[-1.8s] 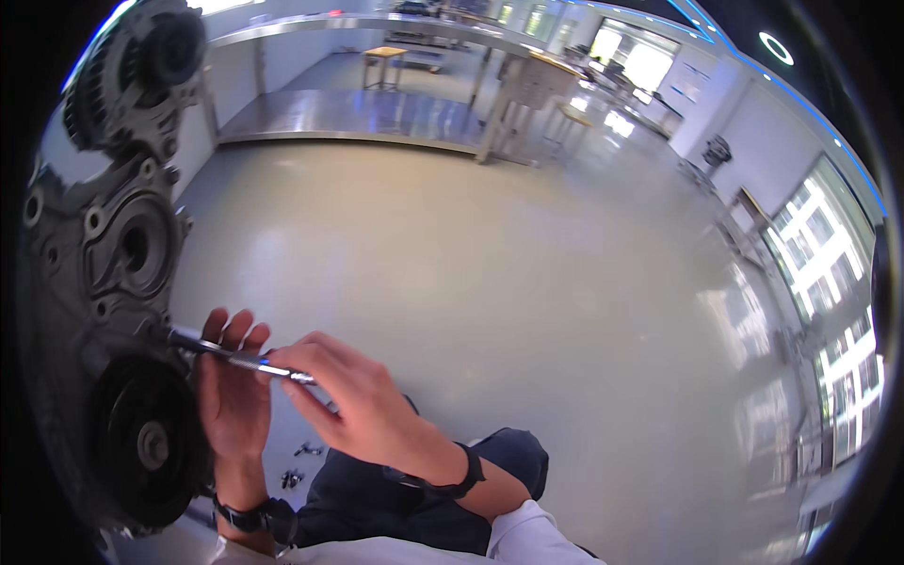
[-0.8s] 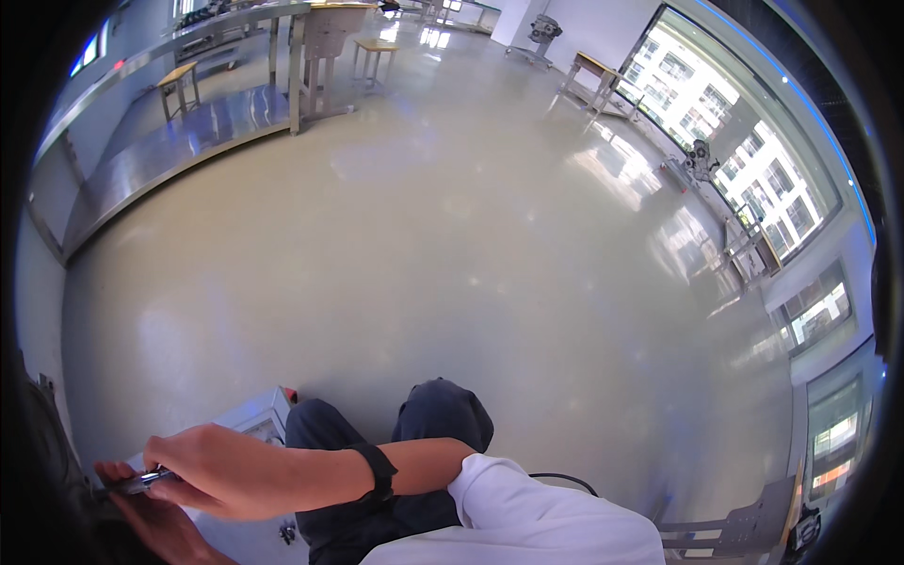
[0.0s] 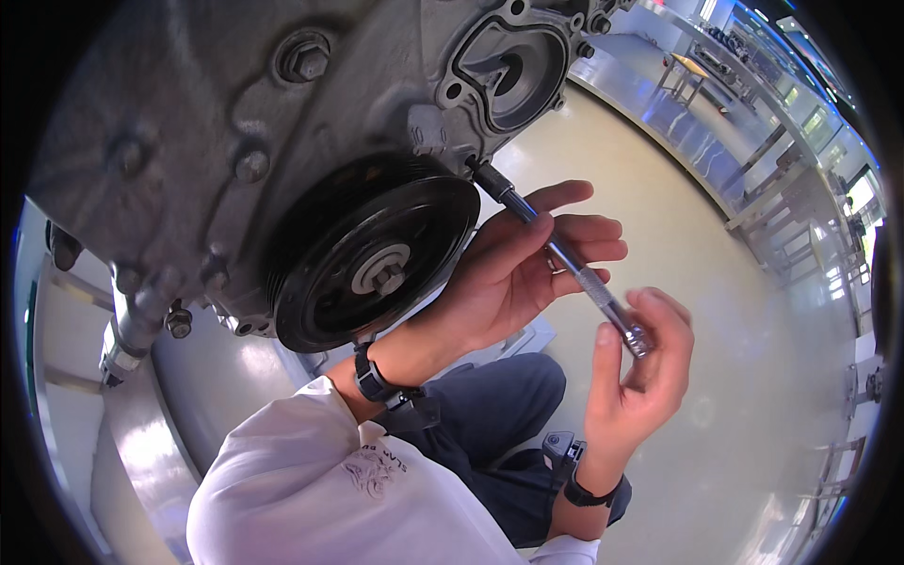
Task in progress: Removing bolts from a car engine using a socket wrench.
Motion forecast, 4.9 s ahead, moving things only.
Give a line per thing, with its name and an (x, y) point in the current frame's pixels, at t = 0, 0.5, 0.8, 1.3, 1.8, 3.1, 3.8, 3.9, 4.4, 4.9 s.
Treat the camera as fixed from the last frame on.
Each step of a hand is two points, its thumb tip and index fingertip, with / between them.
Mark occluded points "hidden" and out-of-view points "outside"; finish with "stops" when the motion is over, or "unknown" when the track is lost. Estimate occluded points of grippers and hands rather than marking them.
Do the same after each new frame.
chrome socket with extension bar: (561, 254) (569, 256) (635, 276) (713, 329) (406, 412) (426, 448) (322, 470) (319, 489) (294, 461) (521, 482)
short engine bolt: (470, 164) (483, 163) (488, 265) (490, 322) hidden hidden hidden hidden hidden hidden
short engine bolt: hidden hidden hidden hidden (246, 298) hidden hidden (247, 315) (244, 302) (401, 410)
left hand: (542, 212)/(583, 180) (499, 171)/(560, 151) (482, 158)/(538, 158) (489, 327)/(479, 334) (474, 385)/(480, 368) (355, 521)/(418, 517) (287, 476)/(381, 475) (268, 475)/(335, 492) (184, 363)/(212, 337) (404, 441)/(433, 439)
right hand: (622, 314)/(636, 295) (618, 312)/(620, 298) (674, 329)/(683, 319) (750, 371)/(748, 357) (513, 550)/(546, 492) outside/(561, 524) (412, 547)/(452, 559) (402, 549)/(444, 561) (401, 531)/(439, 542) (535, 512)/(556, 507)

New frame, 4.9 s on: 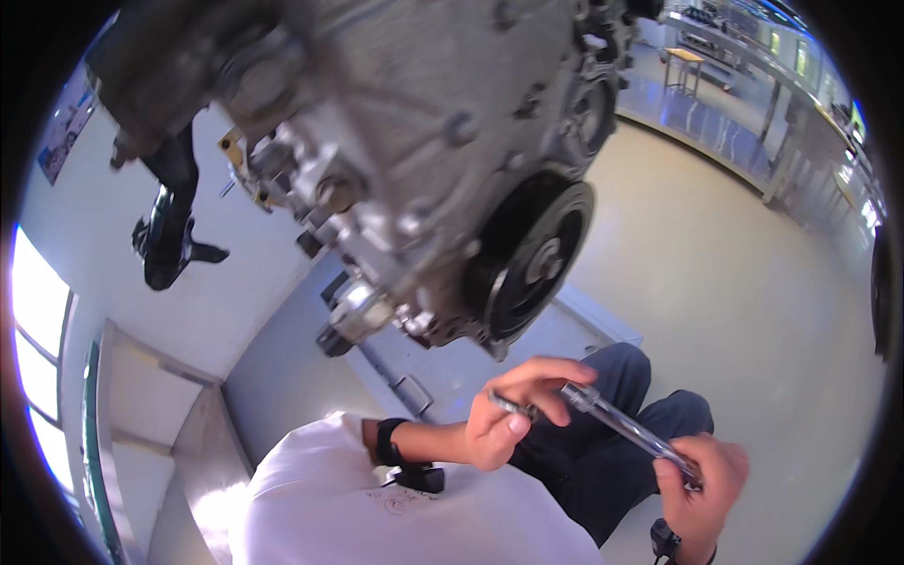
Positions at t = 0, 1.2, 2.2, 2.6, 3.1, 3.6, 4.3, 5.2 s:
chrome socket with extension bar: (631, 429) (575, 327) (570, 417) stops
dark flanged hex bolt: (530, 107) (530, 107) (510, 119) (510, 126) (521, 124) (516, 123) stops
left hand: (524, 419)/(546, 420) (572, 363)/(609, 347) (578, 417)/(575, 428) stops
right hand: (651, 451)/(667, 444) (663, 224)/(660, 230) (518, 130)/(519, 108) (522, 125)/(518, 103) (533, 133)/(534, 109) (526, 129)/(533, 111) (522, 130)/(531, 116) (528, 140)/(527, 110)

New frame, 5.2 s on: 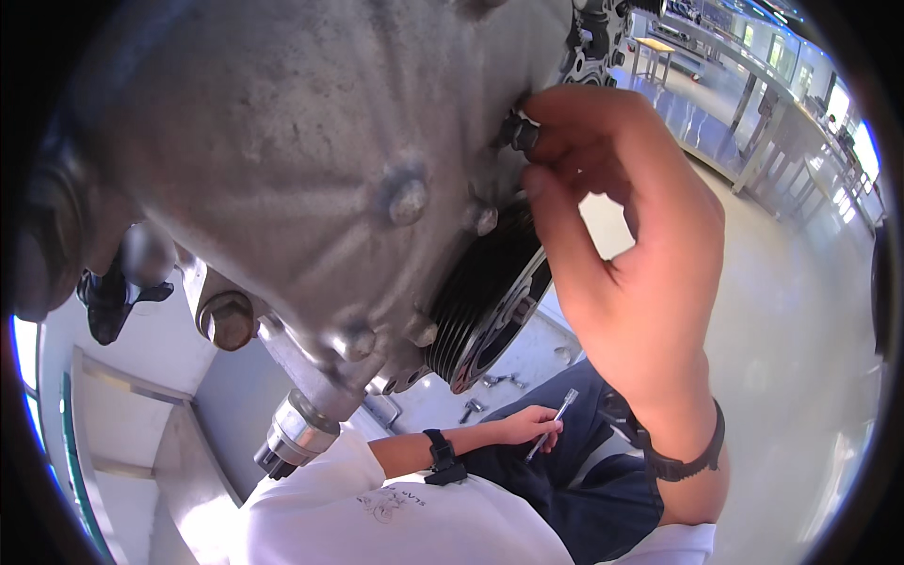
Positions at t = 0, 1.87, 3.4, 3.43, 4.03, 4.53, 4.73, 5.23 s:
chrome socket with extension bar: (552, 424) (556, 432) (518, 326) (520, 324) (555, 333) (594, 335) (605, 344) (582, 353)
dark flanged hex bolt: (520, 134) (558, 352) hidden hidden hidden hidden hidden hidden
long hex bolt: (226, 319) hidden (365, 353) (360, 356) (300, 394) (306, 378) (312, 371) (282, 406)
left hand: (560, 426)/(556, 435) (562, 431)/(560, 441) (523, 387)/(560, 354) (524, 387)/(563, 353) (532, 406)/(612, 346) (596, 416)/(630, 390) (599, 440)/(629, 405) (588, 447)/(636, 402)
right hand: (549, 174)/(555, 136) (559, 348)/(561, 342) (614, 409)/(609, 356) (621, 407)/(610, 361) (634, 485)/(701, 412) (663, 464)/(712, 416) (693, 474)/(720, 435) (647, 497)/(702, 420)

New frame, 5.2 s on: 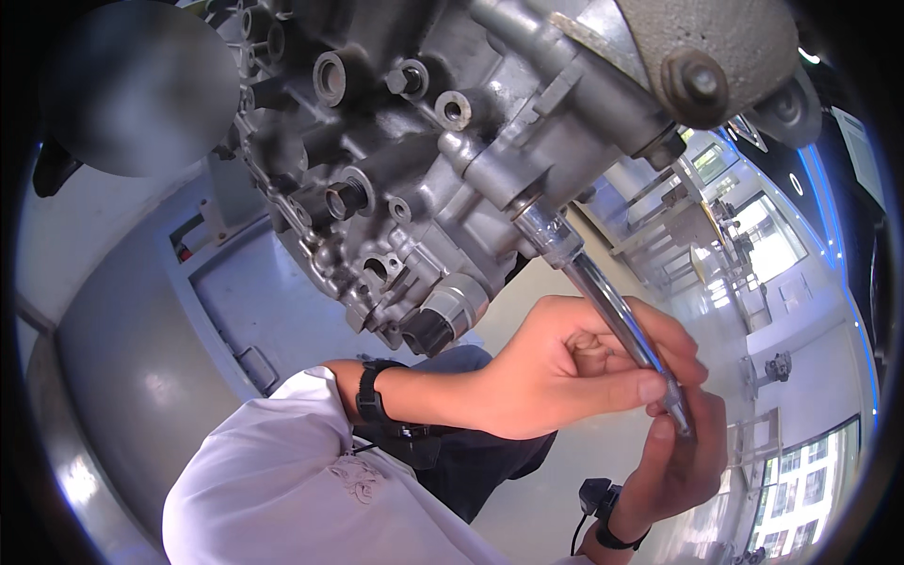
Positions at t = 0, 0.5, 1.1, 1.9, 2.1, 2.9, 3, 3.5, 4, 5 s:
chrome socket with extension bar: (610, 308) (615, 308) (612, 313) (635, 314) (626, 308) (639, 325) (644, 329) (622, 316) (631, 323) (623, 333)
long hex bolt: (524, 206) (524, 193) (522, 197) (551, 195) (544, 192) (551, 210) (548, 209) (541, 204) (545, 210) (542, 217)
left hand: (643, 390)/(688, 341) (639, 382)/(693, 315) (635, 372)/(683, 328) (666, 350)/(704, 335) (667, 349)/(700, 342) (667, 353)/(714, 329) (667, 351)/(717, 320) (660, 354)/(711, 301) (651, 359)/(694, 302) (643, 389)/(694, 346)
right hand: (687, 435)/(693, 380) (672, 420)/(681, 399) (689, 440)/(702, 392) (691, 456)/(699, 397) (680, 421)/(703, 381) (705, 455)/(684, 407) (698, 441)/(682, 403) (684, 441)/(679, 397) (684, 421)/(697, 382) (653, 434)/(693, 411)

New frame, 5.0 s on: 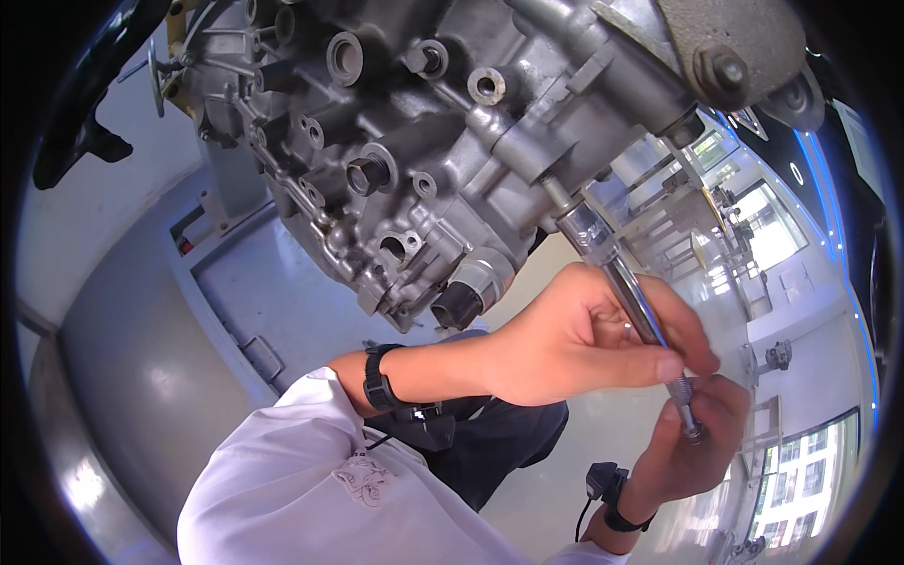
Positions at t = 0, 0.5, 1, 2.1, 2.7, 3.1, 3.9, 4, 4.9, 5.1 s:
chrome socket with extension bar: (638, 311) (635, 308) (646, 375) (575, 254) (607, 174) (607, 182) (615, 177) stops
long hex bolt: (559, 196) (564, 196) (611, 268) hidden hidden hidden hidden hidden hidden hidden
left hand: (661, 364)/(709, 322) (608, 238)/(686, 208) (624, 275)/(657, 306) (536, 269)/(539, 267) (601, 161)/(610, 165) (605, 155)/(618, 153) (616, 153)/(625, 155) (623, 161)/(632, 168) (625, 178)/(629, 179) (623, 175)/(627, 174)
right hand: (668, 411)/(705, 389) (666, 391)/(680, 369) (658, 433)/(666, 414) (595, 282)/(582, 284) (632, 203)/(618, 207) (640, 208)/(631, 206) (646, 213)/(636, 232) (646, 210)/(646, 219) (634, 228)/(634, 220) (652, 206)/(647, 206)

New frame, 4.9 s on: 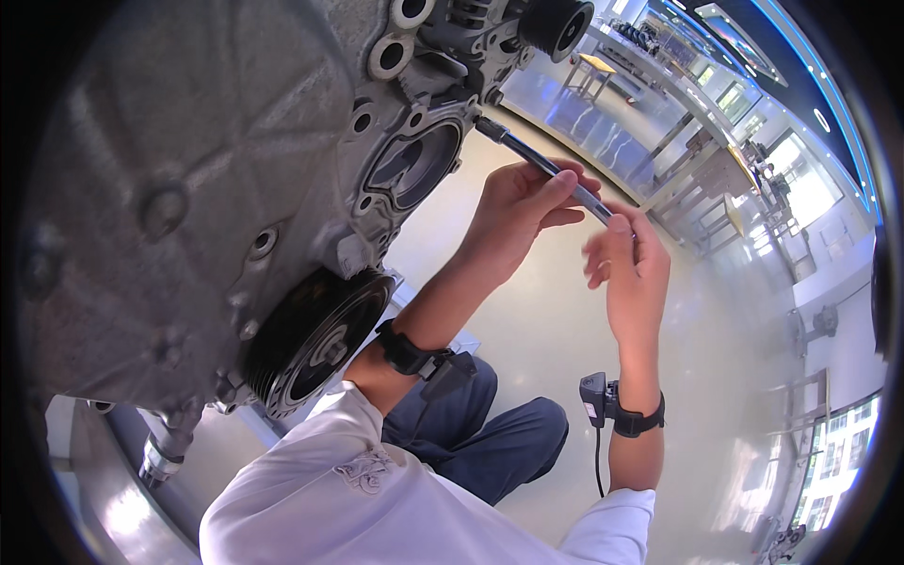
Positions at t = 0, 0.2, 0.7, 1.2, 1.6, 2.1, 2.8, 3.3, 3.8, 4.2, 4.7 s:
chrome socket with extension bar: (554, 172) (559, 175) (562, 176) (557, 180) (557, 175) (560, 185) (559, 181) (554, 181) (568, 177) (540, 185) (555, 187)
slim dark bolt: (475, 119) (472, 118) (478, 116) (475, 118) (475, 117) (476, 119) (475, 120) (477, 117) (506, 117) (468, 124) (480, 121)
left hand: (567, 169)/(582, 165) (562, 164)/(580, 158) (555, 152)/(575, 141) (556, 157)/(566, 132) (555, 154)/(574, 128) (568, 168)/(583, 146) (563, 163)/(579, 131) (557, 159)/(563, 111) (567, 176)/(581, 132) (554, 162)/(568, 124) (500, 121)/(520, 109)
right hand: (599, 239)/(600, 226) (615, 207)/(611, 206) (604, 226)/(597, 221) (611, 217)/(607, 216) (603, 227)/(598, 228) (609, 206)/(597, 212) (600, 210)/(602, 218) (603, 215)/(591, 239) (593, 232)/(599, 234) (588, 232)/(596, 228) (591, 208)/(597, 210)

